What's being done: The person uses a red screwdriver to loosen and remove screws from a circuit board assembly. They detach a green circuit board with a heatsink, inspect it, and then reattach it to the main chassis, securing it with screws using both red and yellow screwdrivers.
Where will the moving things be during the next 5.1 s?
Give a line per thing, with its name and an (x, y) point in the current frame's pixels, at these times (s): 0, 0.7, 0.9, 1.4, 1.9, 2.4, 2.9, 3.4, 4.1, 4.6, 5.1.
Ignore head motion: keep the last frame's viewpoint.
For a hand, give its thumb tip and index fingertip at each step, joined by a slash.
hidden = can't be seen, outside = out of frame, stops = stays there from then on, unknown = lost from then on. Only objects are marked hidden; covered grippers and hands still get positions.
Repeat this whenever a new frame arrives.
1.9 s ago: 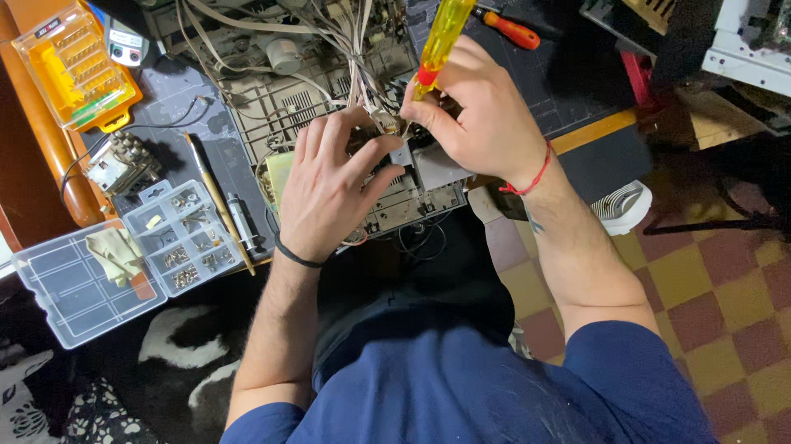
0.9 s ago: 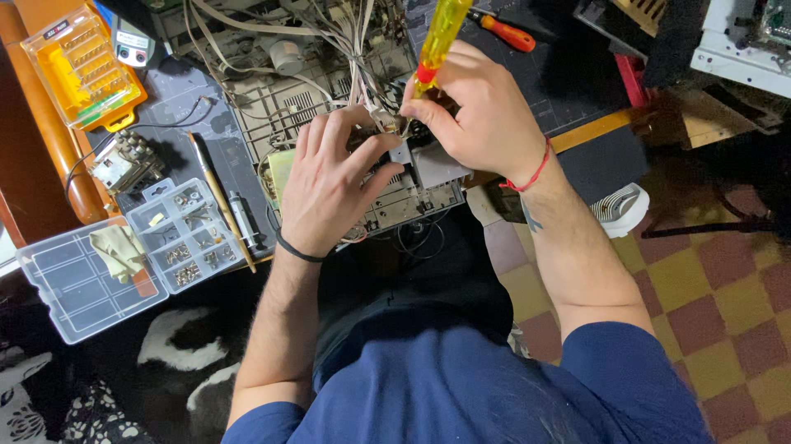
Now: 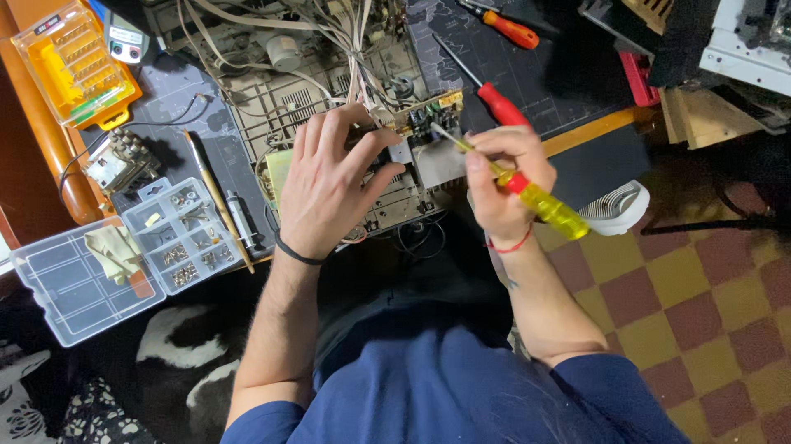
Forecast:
yellow-handled screwdriver: (517, 184) (466, 202) (462, 207) (445, 216) (440, 220) (439, 222) (443, 217) (452, 215) (483, 123) (561, 80) (541, 90)
left hand: (404, 163)/(390, 137) (404, 163)/(383, 136) (404, 164)/(389, 135) (404, 165)/(391, 134) (405, 164)/(388, 135) (398, 160)/(388, 135) (401, 160)/(388, 138) (404, 163)/(389, 134) (400, 168)/(380, 113) stops
right hand: (468, 150)/(476, 146) (436, 159)/(435, 158) (432, 163)/(434, 158) (426, 170)/(426, 164) (423, 168)/(421, 164) (419, 178)/(417, 175) (419, 174)/(422, 170) (426, 176)/(437, 166) (479, 163)/(474, 160) (556, 129)/(547, 123) (545, 125)/(549, 127)

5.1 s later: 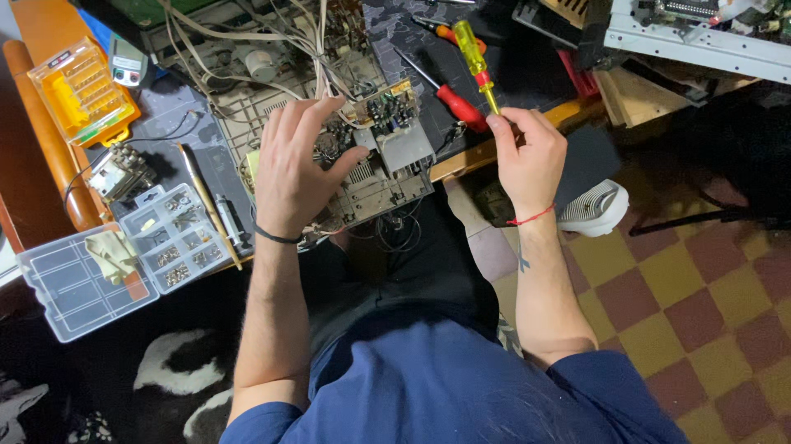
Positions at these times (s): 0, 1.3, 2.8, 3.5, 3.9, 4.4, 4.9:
yellow-handled screwdriver: (482, 78) (455, 103) stops
green circuit board with heatsink: (368, 133) (368, 133) (377, 130) (372, 121) (367, 125) (361, 127) (351, 134)
left hand: (366, 153)/(339, 101) (370, 150)/(342, 97) (364, 117)/(362, 122) (356, 112)/(348, 120) (350, 115)/(344, 118) (335, 114)/(336, 118) (331, 116)/(323, 129)
right hand: (492, 110)/(497, 113) (470, 122)/(480, 121) (382, 175)/(402, 148) (386, 171)/(403, 139) (365, 194)/(412, 105) (370, 183)/(393, 118) (360, 193)/(381, 127)

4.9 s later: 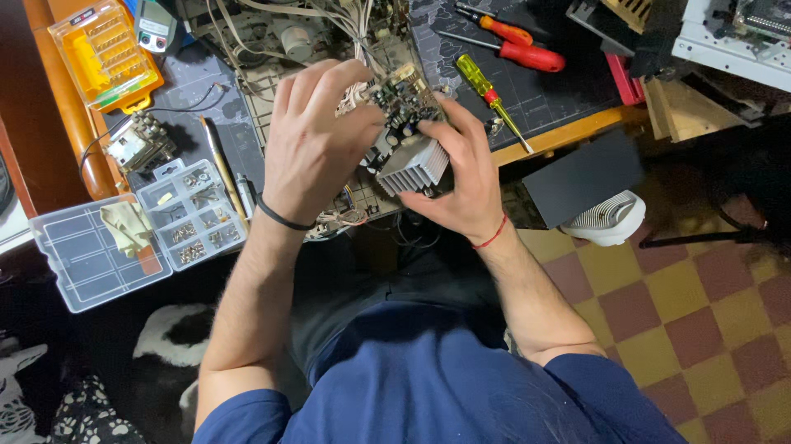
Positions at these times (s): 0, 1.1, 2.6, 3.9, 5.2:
left hand: (373, 107)/(364, 121) (359, 106)/(376, 115) (362, 112)/(368, 129) (384, 147)/(371, 158) (382, 125)/(376, 133)
right hand: (394, 190)/(424, 124) (411, 175)/(426, 113) (402, 175)/(417, 118) (420, 170)/(433, 123) (408, 161)/(443, 111)

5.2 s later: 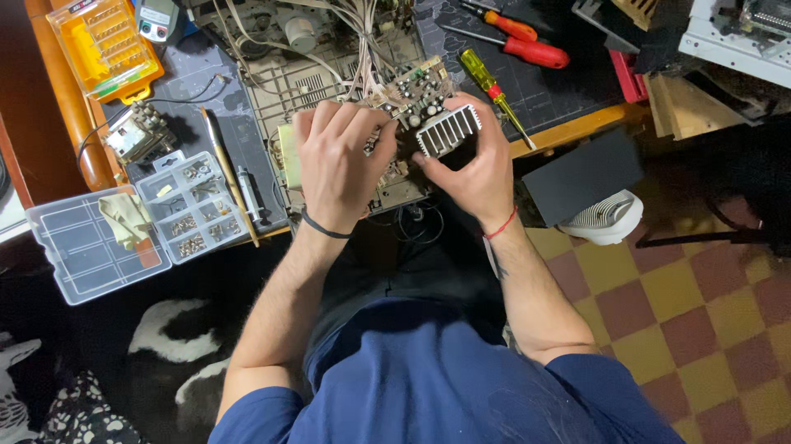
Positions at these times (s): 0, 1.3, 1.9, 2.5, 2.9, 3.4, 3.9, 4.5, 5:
left hand: (388, 120)/(383, 129) (400, 130)/(395, 115) (402, 132)/(392, 120) (393, 136)/(386, 125) (390, 140)/(386, 127) (400, 142)/(396, 131) (397, 149)/(390, 136) (390, 132)/(379, 144) (378, 114)/(378, 124)
right hand: (413, 157)/(449, 107) (419, 146)/(463, 99) (416, 151)/(460, 98) (412, 158)/(457, 105) (408, 163)/(454, 106) (415, 166)/(454, 113) (429, 169)/(460, 116) (424, 170)/(453, 115) (417, 154)/(460, 105)

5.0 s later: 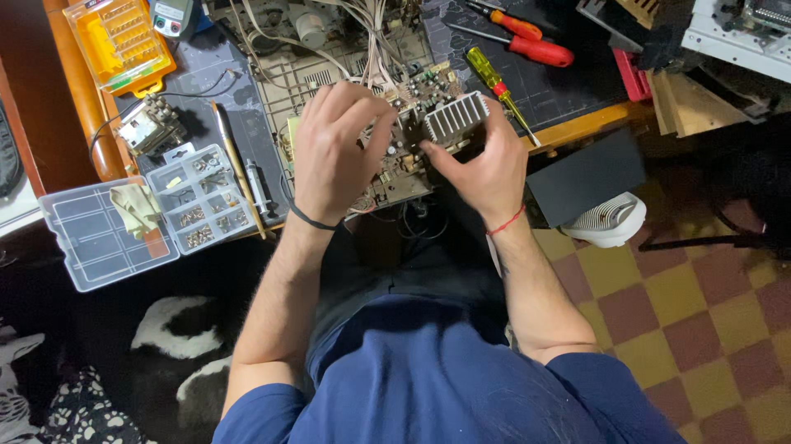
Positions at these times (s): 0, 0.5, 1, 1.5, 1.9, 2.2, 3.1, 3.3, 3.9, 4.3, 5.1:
left hand: (387, 106)/(387, 116) (395, 135)/(402, 126) (393, 147)/(392, 119) (393, 143)/(393, 128) (412, 155)/(388, 112) (412, 173)/(369, 94) (399, 164)/(379, 97) (402, 162)/(378, 93) stops
right hand: (424, 148)/(467, 100) (424, 143)/(467, 100) (415, 159)/(459, 105) (422, 164)/(458, 111) (432, 157)/(471, 108) (438, 154)/(473, 108) (421, 119)/(415, 129) (430, 118)/(420, 124) (430, 114)/(421, 120) (431, 112)/(414, 120) (418, 136)/(408, 121)

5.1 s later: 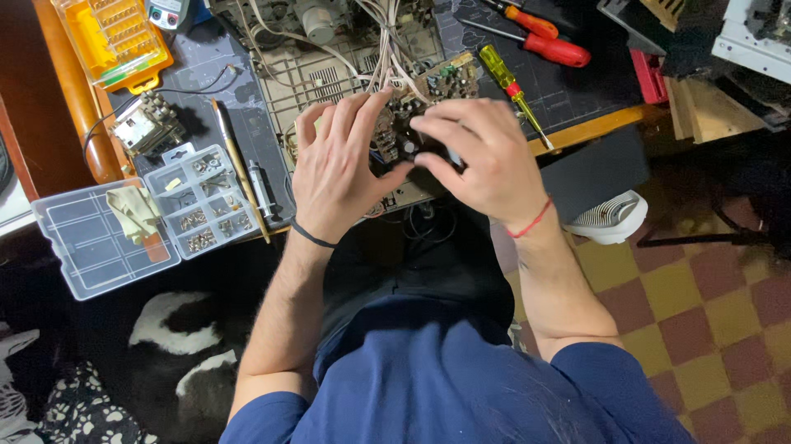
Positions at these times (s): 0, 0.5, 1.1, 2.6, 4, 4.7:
green circuit board with heatsink: (418, 118) (431, 122) (430, 124) (398, 60) stops
left hand: (409, 161)/(388, 91) (408, 158)/(382, 91) (427, 209)/(401, 93) (364, 97)/(353, 116) (378, 103)/(367, 66) (367, 97)/(369, 78)
right hand: (429, 141)/(420, 126) (470, 151)/(484, 107) (445, 110)/(471, 85) (461, 51)/(478, 55) (399, 102)/(399, 102) (397, 96)/(401, 98)

